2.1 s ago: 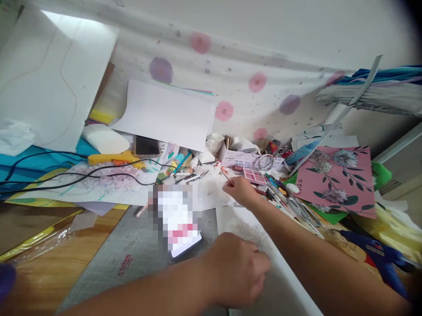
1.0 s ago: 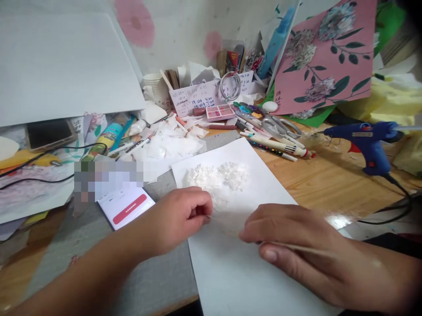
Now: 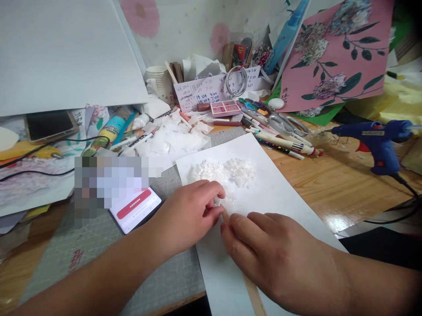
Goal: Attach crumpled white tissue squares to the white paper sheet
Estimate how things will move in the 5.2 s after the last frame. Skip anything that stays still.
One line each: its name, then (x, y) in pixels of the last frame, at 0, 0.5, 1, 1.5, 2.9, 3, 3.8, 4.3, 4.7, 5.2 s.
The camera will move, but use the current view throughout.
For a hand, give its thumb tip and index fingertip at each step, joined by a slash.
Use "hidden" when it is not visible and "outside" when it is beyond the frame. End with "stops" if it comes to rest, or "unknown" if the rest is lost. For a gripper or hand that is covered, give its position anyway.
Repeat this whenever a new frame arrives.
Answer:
pointed wooden craft stick: (249, 281) (247, 283) (241, 280) (270, 272) (175, 121) (174, 121) (258, 172) (307, 241) (264, 265) (252, 273)
left hand: (215, 208)/(221, 203) (211, 204)/(212, 210) (211, 204)/(210, 210) (212, 201)/(212, 208) (228, 226)/(223, 224) (230, 226)/(223, 224) (226, 204)/(225, 208) (211, 209)/(215, 217) (214, 206)/(217, 214) (213, 207)/(214, 213)
right hand: (241, 254)/(227, 243) (240, 257)/(225, 243) (239, 253)/(222, 239) (246, 245)/(235, 238) (176, 145)/(178, 140) (175, 145)/(178, 141) (243, 190)/(247, 200) (268, 229)/(251, 229) (246, 239)/(232, 233) (243, 249)/(231, 237)

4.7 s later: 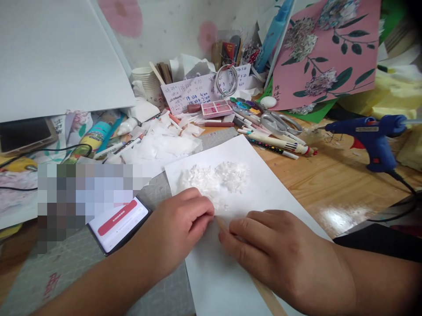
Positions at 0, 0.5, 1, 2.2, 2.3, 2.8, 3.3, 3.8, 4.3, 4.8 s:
pointed wooden craft stick: (258, 284) (246, 292) (256, 288) (267, 225) (267, 217) (273, 207) (262, 198) (266, 194) (264, 193) (268, 182)
white tissue square: (220, 212) (218, 211) (216, 209) (210, 207) (211, 207) (216, 205) (216, 203) (218, 203) (218, 202) (209, 202)
left hand: (205, 215)/(209, 224) (204, 216)/(205, 223) (201, 211)/(201, 217) (200, 204)/(211, 203) (201, 207)/(213, 207) (205, 214)/(208, 215) (199, 219)/(201, 227) (203, 213)/(209, 219) (201, 209)/(208, 218) (192, 203)/(195, 210)
right hand: (238, 254)/(224, 246) (236, 264)/(223, 250) (246, 262)/(228, 246) (239, 220)/(219, 216) (240, 215)/(222, 213) (243, 212)/(226, 208) (236, 204)/(225, 204) (240, 201)/(229, 200) (239, 201)/(229, 202) (244, 192)/(237, 192)

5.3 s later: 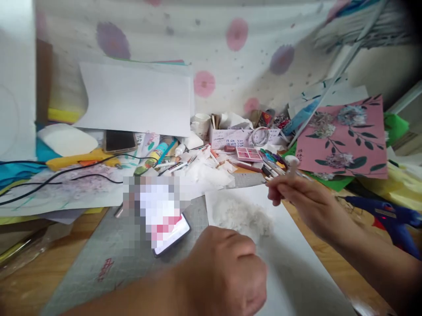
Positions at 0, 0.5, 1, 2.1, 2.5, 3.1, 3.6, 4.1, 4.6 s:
pointed wooden craft stick: (282, 173) (213, 172) (212, 173) (285, 231) (296, 194) (339, 265) (333, 312) (317, 310) (304, 311)
white tissue square: hidden hidden hidden (261, 268) (260, 276) (258, 268) (263, 254) (260, 255) (257, 256)
left hand: (259, 265)/(243, 288) (258, 267)/(246, 277) (253, 254)/(253, 259) (252, 263)/(247, 275) (250, 263)/(251, 275) (246, 259)/(254, 267) (251, 252)/(253, 256) (241, 259)/(249, 262) (244, 268)/(243, 284)
right hand: (276, 186)/(266, 191) (214, 180)/(217, 177) (213, 180)/(215, 177) (290, 256)/(288, 257) (291, 205)/(282, 207) (314, 264)/(303, 263) (304, 296)/(281, 281) (290, 289)/(269, 271) (285, 291)/(267, 274)

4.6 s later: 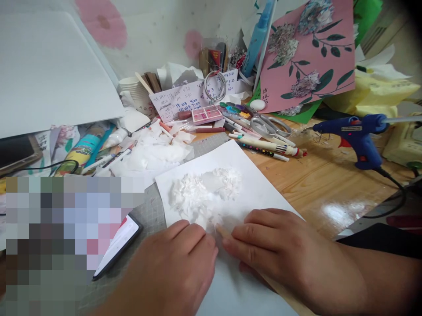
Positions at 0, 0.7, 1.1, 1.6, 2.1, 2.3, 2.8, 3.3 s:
pointed wooden craft stick: (265, 276) (285, 274) (267, 183) (246, 199) (252, 220) (290, 226) (286, 226) (274, 231)
white tissue square: (217, 232) (223, 231) (216, 228) (216, 225) (221, 228) (221, 222) stops
left hand: (202, 252)/(205, 268) (210, 248)/(222, 234) (203, 252)/(213, 247) (206, 254)/(211, 255) (215, 237)/(207, 251) (214, 231)/(207, 250) (212, 231)/(208, 247) (210, 243)/(214, 239)
right hand: (245, 262)/(227, 249) (253, 264)/(233, 255) (248, 185)/(230, 176) (221, 216)/(223, 215) (235, 227)/(229, 228) (260, 229)/(235, 206) (253, 226)/(259, 230) (245, 232)/(246, 236)

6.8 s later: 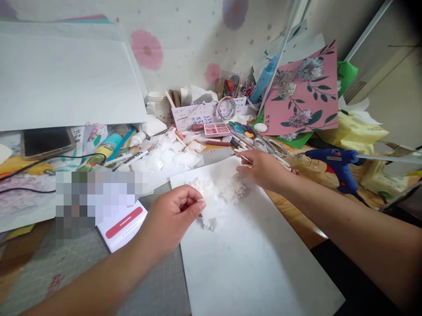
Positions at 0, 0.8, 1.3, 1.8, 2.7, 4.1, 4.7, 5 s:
pointed wooden craft stick: (244, 159) (252, 198) (260, 200) (254, 212) (263, 205) (254, 254) (265, 223) (273, 222)
white tissue square: (212, 206) (209, 202) (220, 218) (216, 219) (213, 218) (218, 221) (218, 222) (223, 218)
left hand: (204, 201)/(202, 205) (203, 199)/(200, 203) (212, 216)/(211, 222) (212, 217)/(211, 222) (211, 208)/(210, 221) unknown
right hand: (240, 167)/(239, 165) (244, 190)/(244, 207) (253, 194)/(253, 212) (246, 217)/(241, 225) (257, 205)/(248, 214) (242, 259)/(237, 252) (261, 231)/(248, 229) (274, 226)/(259, 229)

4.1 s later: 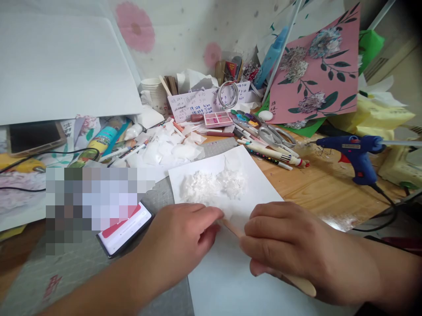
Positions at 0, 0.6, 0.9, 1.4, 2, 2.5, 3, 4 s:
pointed wooden craft stick: (264, 256) (277, 222) (287, 223) (258, 154) (257, 145) (246, 231) (256, 200) (254, 201)
white tissue square: (233, 162) (233, 162) (233, 162) (240, 153) (228, 152) (207, 149) stops
right hand: (250, 262)/(243, 253) (272, 232)/(256, 229) (290, 227)/(270, 229) (256, 157)/(248, 155) (251, 151)/(250, 155) (236, 217)/(238, 225) (251, 189)/(242, 200) (234, 205)/(242, 218)

